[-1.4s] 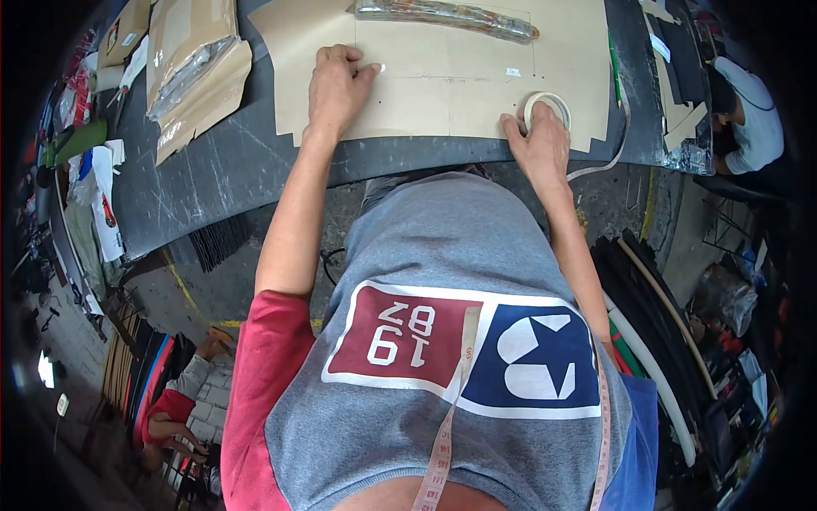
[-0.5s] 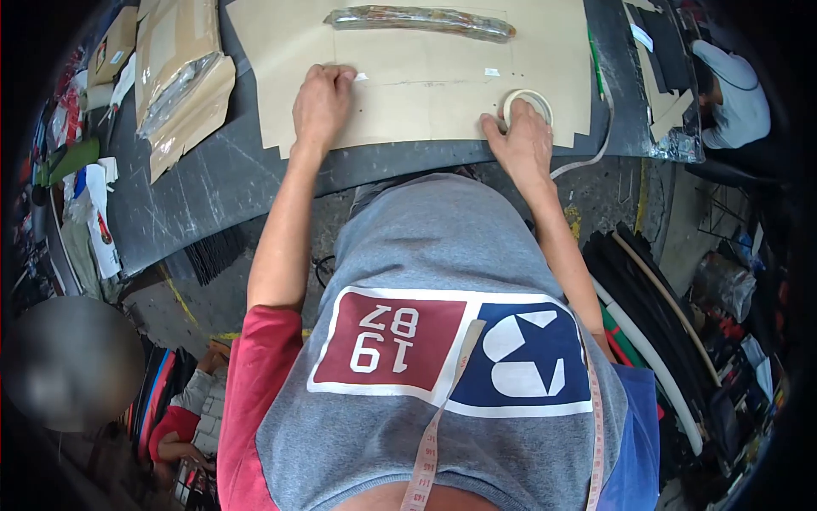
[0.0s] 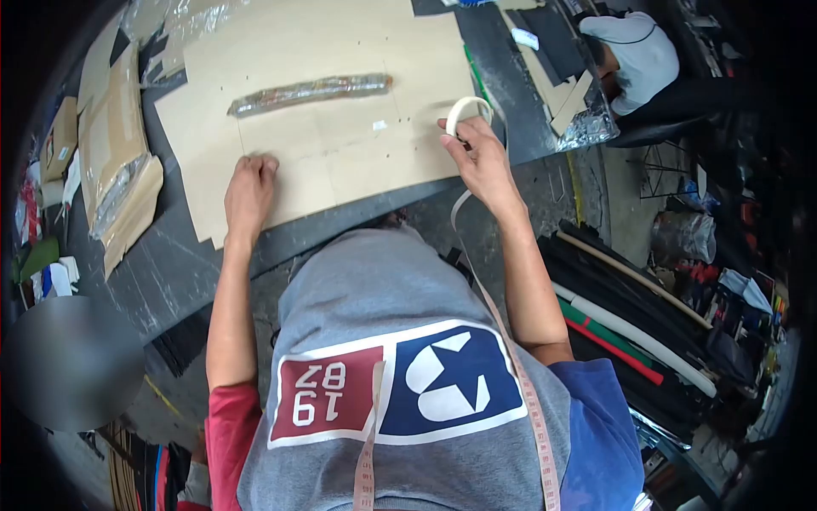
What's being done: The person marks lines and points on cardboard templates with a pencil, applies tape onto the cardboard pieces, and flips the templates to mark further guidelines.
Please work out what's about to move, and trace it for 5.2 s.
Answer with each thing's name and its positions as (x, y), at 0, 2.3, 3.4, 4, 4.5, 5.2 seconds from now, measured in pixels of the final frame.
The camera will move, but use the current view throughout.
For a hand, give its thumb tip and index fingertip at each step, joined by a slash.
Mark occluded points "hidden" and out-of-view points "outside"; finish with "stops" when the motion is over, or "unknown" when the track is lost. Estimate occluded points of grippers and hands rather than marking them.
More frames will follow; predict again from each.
long wrapped metal bar: (310, 92) (310, 92) (502, 31) (511, 32) stops
large notched cardboard template: (325, 128) (325, 128) (314, 120) (293, 109) (199, 92) (224, 132)
green pencil: (475, 74) (475, 74) (475, 74) (489, 54) (487, 67) (467, 104)
left hand: (263, 159)/(259, 163) (256, 177)/(246, 162) (302, 232)/(282, 181) (276, 175)/(272, 155) unknown

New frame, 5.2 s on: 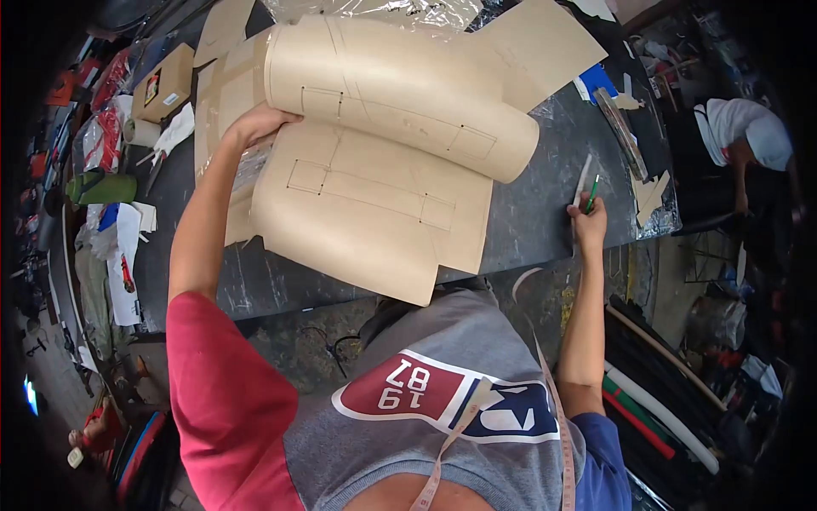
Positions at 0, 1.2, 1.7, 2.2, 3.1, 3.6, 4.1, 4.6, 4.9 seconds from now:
large notched cardboard template: (389, 153) (462, 175) (481, 217) (481, 218) (477, 216) (475, 209) stops
rectangular creased cardboard piece: (536, 51) (536, 51) (536, 51) (536, 51) (483, 70) (552, 85) (500, 264) (499, 266) (502, 293)
green pencil: (592, 195) (580, 286) (605, 224) (580, 212) (563, 117) (626, 139) (568, 229) (576, 211) (580, 262)
left hand: (300, 123)/(300, 111) (465, 101)/(461, 70) (515, 150)/(518, 118) (478, 193)/(463, 161) (509, 217)/(493, 178) (515, 229)/(526, 212) (447, 216)/(439, 189) (473, 207)/(466, 177) (476, 252)/(470, 221)
right hand: (573, 205)/(582, 196) (571, 288)/(566, 288) (583, 224)/(583, 215) (556, 222)/(557, 215) (536, 73)/(541, 80) (619, 95)/(620, 99) (553, 242)/(556, 216) (552, 232)/(548, 209) (563, 271)/(557, 261)

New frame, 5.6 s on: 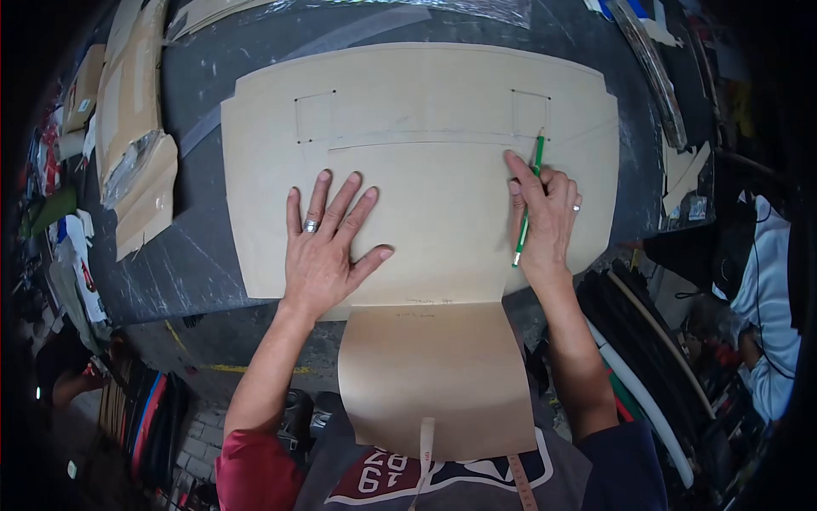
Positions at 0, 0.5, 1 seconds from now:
left hand: (386, 247)/(372, 189) (377, 230)/(352, 176) (381, 219)/(352, 167)

